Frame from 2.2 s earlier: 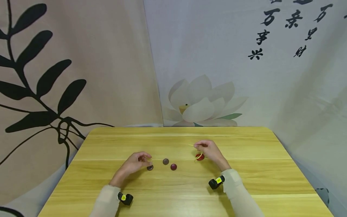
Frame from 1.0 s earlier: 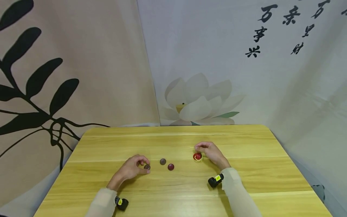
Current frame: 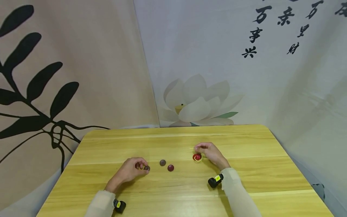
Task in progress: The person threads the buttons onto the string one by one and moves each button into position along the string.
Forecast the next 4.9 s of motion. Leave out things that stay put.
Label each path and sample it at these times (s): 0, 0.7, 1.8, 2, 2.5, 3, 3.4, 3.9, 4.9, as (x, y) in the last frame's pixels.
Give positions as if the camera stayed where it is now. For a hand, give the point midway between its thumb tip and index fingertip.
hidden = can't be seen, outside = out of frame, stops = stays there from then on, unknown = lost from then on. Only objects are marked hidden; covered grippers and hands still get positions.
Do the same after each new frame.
yellow string: (200, 160) (199, 159) (197, 156) (195, 155) (194, 152) (193, 146) (192, 147) (191, 148) (190, 150)
dark brown button: (146, 168) (147, 166) (146, 158) (148, 155) (153, 150) (159, 147) (164, 146) (170, 147) (174, 148)
left hand: (145, 170) (145, 167) (143, 158) (144, 155) (149, 150) (155, 146) (160, 145) (166, 146) (170, 147)
right hand: (192, 149) (192, 148) (187, 145) (185, 145) (182, 144) (181, 146) (179, 147) (178, 148) (177, 150)

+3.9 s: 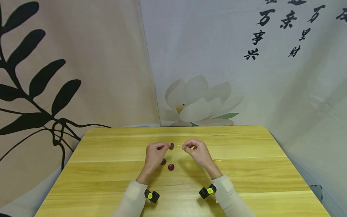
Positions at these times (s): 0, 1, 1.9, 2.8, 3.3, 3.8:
dark brown button: (171, 146) (175, 147) (178, 148) (178, 148) stops
left hand: (168, 145) (172, 146) (174, 147) stops

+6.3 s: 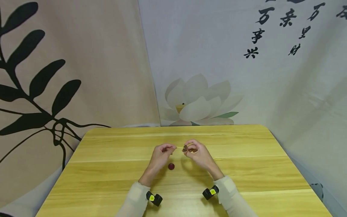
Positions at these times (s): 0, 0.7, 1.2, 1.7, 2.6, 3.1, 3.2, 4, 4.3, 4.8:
yellow string: (190, 145) (183, 148) (183, 148) (183, 148) (183, 148) (184, 149) (184, 149) (185, 151) stops
dark brown button: (185, 148) (186, 148) (187, 150) (189, 149) (190, 150) (192, 151) (192, 151) (194, 154) stops
right hand: (181, 149) (182, 150) (183, 151) (185, 150) (187, 151) (189, 152) (189, 152) (190, 155) stops

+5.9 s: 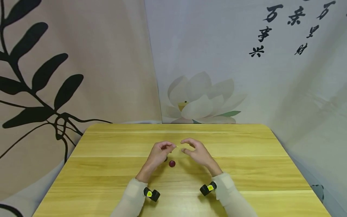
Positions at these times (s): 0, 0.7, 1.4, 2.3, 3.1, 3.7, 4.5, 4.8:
left hand: (172, 146) (172, 148) (169, 147) (162, 155) (163, 157) (162, 158) stops
right hand: (177, 146) (174, 148) (178, 147) (184, 145) stops

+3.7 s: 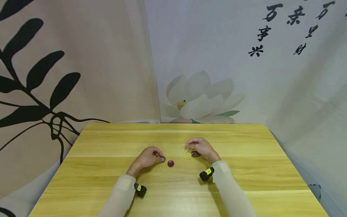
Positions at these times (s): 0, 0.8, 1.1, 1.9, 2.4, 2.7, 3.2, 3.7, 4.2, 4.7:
yellow string: (185, 157) (185, 156) (185, 156) (186, 152) (189, 149) (191, 149) (191, 145) (190, 147) stops
dark brown button: (163, 159) (161, 159) (161, 159) (161, 153) (163, 149) (165, 146) (167, 145) (171, 145) (173, 146) (174, 146)
left hand: (160, 158) (158, 157) (158, 158) (158, 151) (159, 147) (161, 145) (163, 143) (167, 143) (169, 144) (169, 144)
right hand: (183, 145) (183, 145) (183, 144) (181, 142) (179, 141) (179, 143) (178, 144) (177, 147) stops

